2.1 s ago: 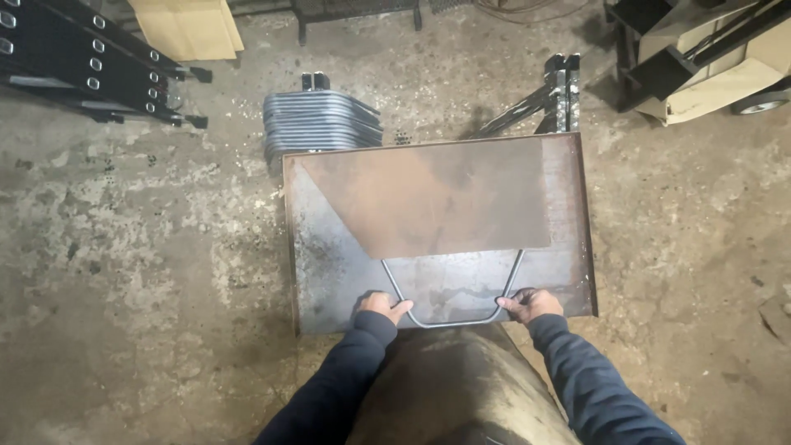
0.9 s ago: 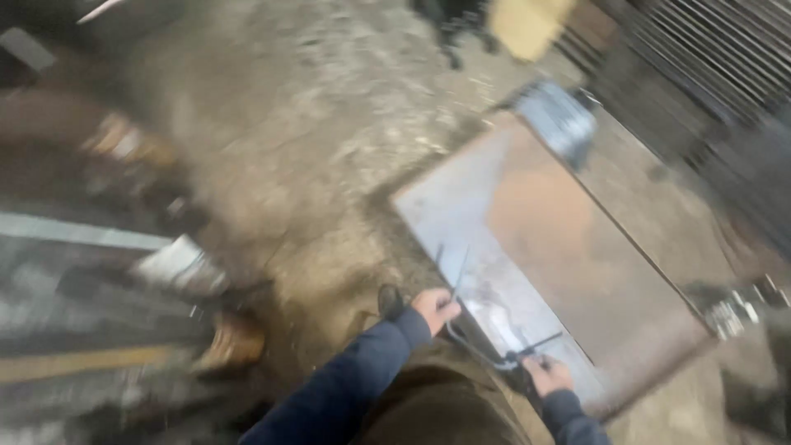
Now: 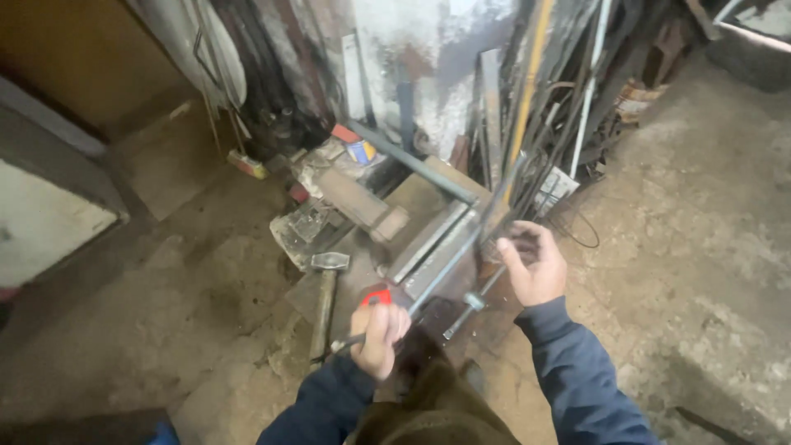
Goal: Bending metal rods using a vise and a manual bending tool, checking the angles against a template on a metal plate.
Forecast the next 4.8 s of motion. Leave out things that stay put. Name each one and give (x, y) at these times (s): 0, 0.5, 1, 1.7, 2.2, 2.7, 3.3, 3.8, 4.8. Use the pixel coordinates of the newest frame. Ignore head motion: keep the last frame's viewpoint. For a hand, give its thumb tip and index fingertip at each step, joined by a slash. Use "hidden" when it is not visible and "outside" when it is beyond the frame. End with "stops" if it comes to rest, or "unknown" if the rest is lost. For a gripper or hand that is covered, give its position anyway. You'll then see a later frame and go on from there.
U-shaped bent metal rod: (445, 272) (427, 229) (426, 229) (421, 223) (399, 253) (434, 235) (428, 246) (432, 244) (405, 230)
wooden-handled hammer: (325, 300) (325, 300) (325, 300) (325, 300) (325, 300) (332, 302) (176, 252) (312, 297) (320, 295)
steel vise handle: (476, 302) (476, 291) (475, 288) (483, 300) (469, 303) (450, 317) (450, 317) (450, 317) (478, 285)
left hand: (378, 309)/(387, 339) (374, 260)/(382, 290) (383, 264)/(390, 292) (381, 268)/(379, 290) (360, 280)/(380, 298) (334, 329)/(330, 333) (215, 289)/(213, 288) (301, 347)/(303, 329) (373, 282)/(376, 280)
right hand: (499, 246)/(509, 230) (511, 249)/(507, 262) (512, 239)/(514, 231) (429, 352)/(440, 352) (410, 387)/(409, 367) (490, 94)/(483, 118) (482, 112)/(491, 139) (484, 111)/(493, 134) (498, 255)/(516, 257)

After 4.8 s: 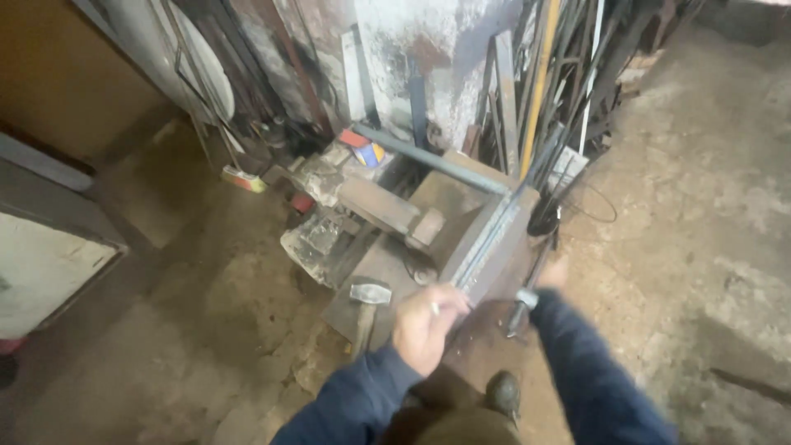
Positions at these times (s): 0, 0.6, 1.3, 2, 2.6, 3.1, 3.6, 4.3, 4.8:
U-shaped bent metal rod: (486, 245) (732, 263) outside outside outside outside outside outside outside
steel vise handle: (531, 284) (538, 299) stops
left hand: (459, 306)/(461, 303) outside outside outside outside outside outside outside outside
right hand: (537, 248)/(555, 248) (691, 306)/(690, 299) outside outside outside outside outside outside outside

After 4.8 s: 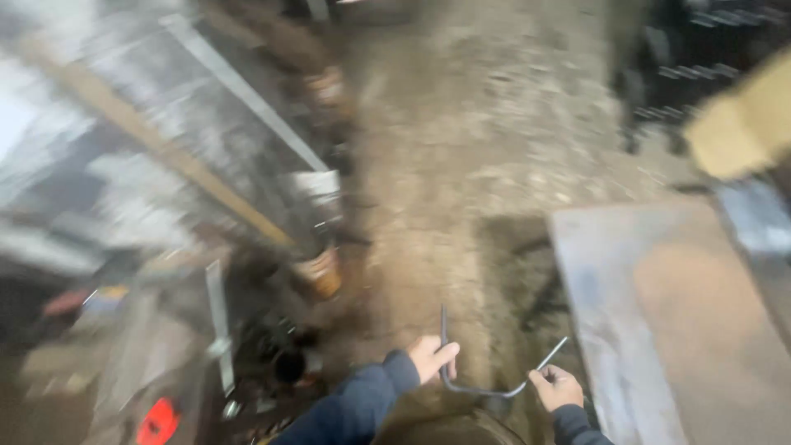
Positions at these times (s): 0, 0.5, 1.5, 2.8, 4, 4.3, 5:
U-shaped bent metal rod: (482, 392) (203, 412) (116, 343) (34, 375) (102, 353) (108, 352) (93, 355)
steel vise handle: (221, 340) (221, 340) (242, 322) (262, 355) (171, 434) stops
left hand: (457, 349)/(452, 361) outside (22, 421)/(57, 436) outside outside outside outside
right hand: (532, 372)/(537, 382) (202, 356)/(215, 347) (251, 340)/(257, 330) outside/(253, 433) (26, 235)/(54, 256) (38, 237)/(57, 256) (63, 268)/(81, 261)

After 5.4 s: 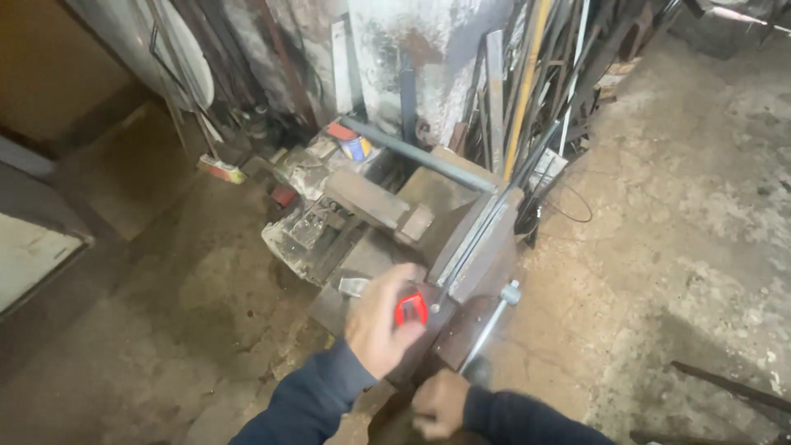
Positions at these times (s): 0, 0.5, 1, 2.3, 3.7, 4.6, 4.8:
U-shaped bent metal rod: (473, 240) (480, 242) (591, 199) outside outside outside outside
left hand: (418, 322)/(407, 271) (438, 300)/(452, 294) (711, 284)/(674, 281) outside outside outside outside
right hand: (418, 425)/(433, 414) (445, 384)/(453, 366) (580, 332)/(558, 304) outside outside outside outside

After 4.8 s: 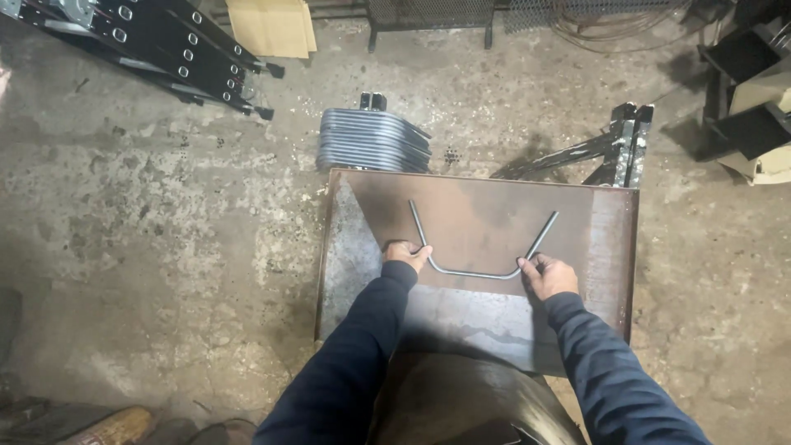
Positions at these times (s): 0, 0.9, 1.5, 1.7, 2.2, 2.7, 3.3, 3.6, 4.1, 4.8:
U-shaped bent metal rod: (476, 274) (468, 364) (471, 362) (471, 361) (472, 361) (486, 370) outside outside outside outside
left hand: (431, 248)/(421, 257) (424, 336)/(418, 347) (428, 331)/(413, 339) (427, 331)/(412, 340) (427, 331)/(409, 330) (426, 361)/(413, 365) outside outside outside outside
right hand: (520, 261)/(530, 275) (516, 351)/(524, 366) (527, 349)/(542, 367) (525, 347)/(542, 363) (515, 352)/(533, 357) (526, 352)/(541, 354) outside outside outside outside

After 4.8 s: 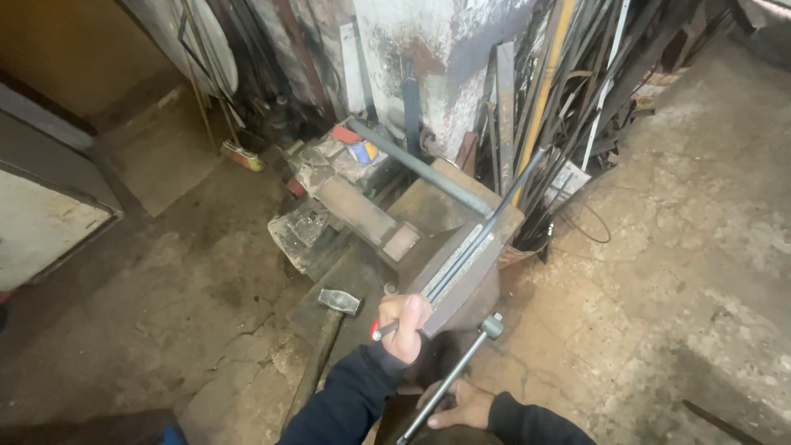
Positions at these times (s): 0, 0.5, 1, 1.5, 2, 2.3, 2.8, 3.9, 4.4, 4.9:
U-shaped bent metal rod: (460, 260) (457, 263) (459, 260) (452, 267) (439, 275) (439, 275) (443, 275) (443, 280) (420, 287) (420, 287)
wooden-handled hammer: (323, 346) (323, 346) (323, 346) (323, 346) (327, 345) (320, 376) (570, 347) (590, 275) (411, 408) (317, 330)
steel vise handle: (450, 381) (533, 282) (455, 366) (456, 375) (421, 396) (420, 408) stops
left hand: (413, 300)/(416, 328) (411, 298)/(418, 326) (421, 306)/(422, 325) (412, 315)/(417, 321) (323, 411)/(309, 402) (325, 438)/(329, 414) (353, 336)/(388, 338) (379, 323)/(390, 341) outside/(345, 396) (317, 374)/(306, 366)
right hand: (430, 426)/(421, 408) (560, 285)/(553, 258) (451, 417)/(435, 408) outside (346, 442)/outside (294, 438)/(310, 397) (527, 351)/(532, 345) (564, 277)/(566, 276) outside/(352, 414) outside

